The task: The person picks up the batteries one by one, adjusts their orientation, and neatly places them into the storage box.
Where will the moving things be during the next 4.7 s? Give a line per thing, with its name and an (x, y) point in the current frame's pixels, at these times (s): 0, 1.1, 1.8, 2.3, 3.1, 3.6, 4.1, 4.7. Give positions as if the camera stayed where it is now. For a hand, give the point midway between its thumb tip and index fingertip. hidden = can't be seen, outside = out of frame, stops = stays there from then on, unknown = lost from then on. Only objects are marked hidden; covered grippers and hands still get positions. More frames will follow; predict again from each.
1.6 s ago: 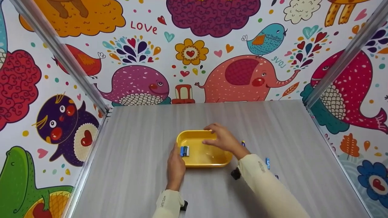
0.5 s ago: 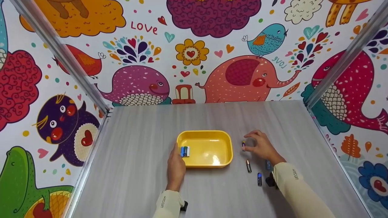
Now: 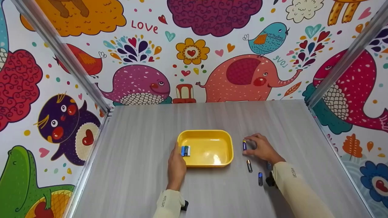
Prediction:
purple battery with yellow tip: (244, 145) (245, 145) (240, 142) (229, 137) (206, 144) (198, 149) (193, 150) (192, 151)
right hand: (243, 149) (243, 150) (239, 145) (227, 140) (204, 147) (197, 152) (192, 153) (190, 153)

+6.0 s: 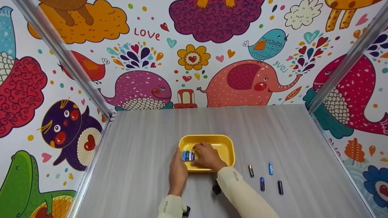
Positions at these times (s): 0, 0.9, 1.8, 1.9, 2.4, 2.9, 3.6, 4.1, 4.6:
light blue battery: (271, 168) (271, 168) (271, 168) (271, 168) (271, 168) (271, 168) (271, 167) (264, 163) (247, 156)
right hand: (192, 159) (209, 146) (259, 151) (261, 153) (268, 167) (267, 171) (267, 171) (261, 167) (245, 160)

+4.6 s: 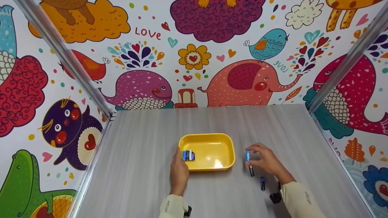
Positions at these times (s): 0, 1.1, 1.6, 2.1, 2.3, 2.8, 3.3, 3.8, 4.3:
light blue battery: (248, 156) (212, 148) (204, 147) (198, 151) (196, 152) (196, 153) stops
right hand: (245, 159) (209, 152) (201, 151) (195, 155) stops

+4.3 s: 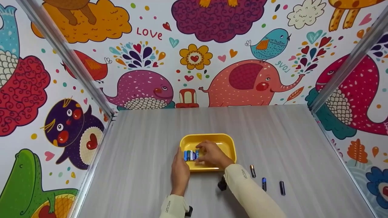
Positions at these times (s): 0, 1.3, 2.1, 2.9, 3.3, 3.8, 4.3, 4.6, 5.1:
black and copper battery: (253, 171) (253, 171) (253, 171) (252, 169) (252, 168) (249, 164) (241, 153) (233, 149) (217, 146)
right hand: (195, 157) (241, 152) (251, 171) (250, 174) (250, 173) (247, 169) (239, 158) (231, 153) (216, 149)

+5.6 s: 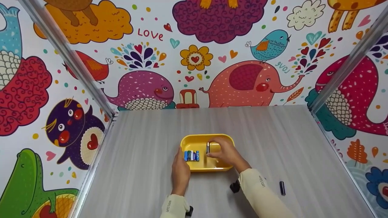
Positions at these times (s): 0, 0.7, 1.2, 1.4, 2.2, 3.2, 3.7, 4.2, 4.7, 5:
black and copper battery: (208, 148) (203, 152) (201, 153) stops
right hand: (206, 151) (202, 156) (200, 158) (200, 158) (199, 158) (200, 156) (210, 148) (234, 149) (260, 164) (273, 177)

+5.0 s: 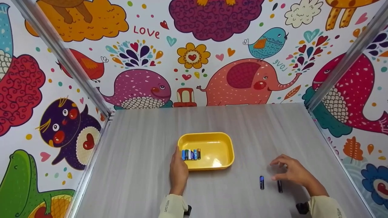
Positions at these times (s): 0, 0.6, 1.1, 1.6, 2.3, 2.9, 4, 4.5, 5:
dark navy battery: (280, 186) (280, 186) (280, 183) (279, 180) (273, 173) (258, 161) (228, 146) (217, 145) (209, 146)
right hand: (271, 175) (275, 188) (276, 187) (275, 184) (269, 176) (255, 165) (225, 150) (214, 148) (207, 150)

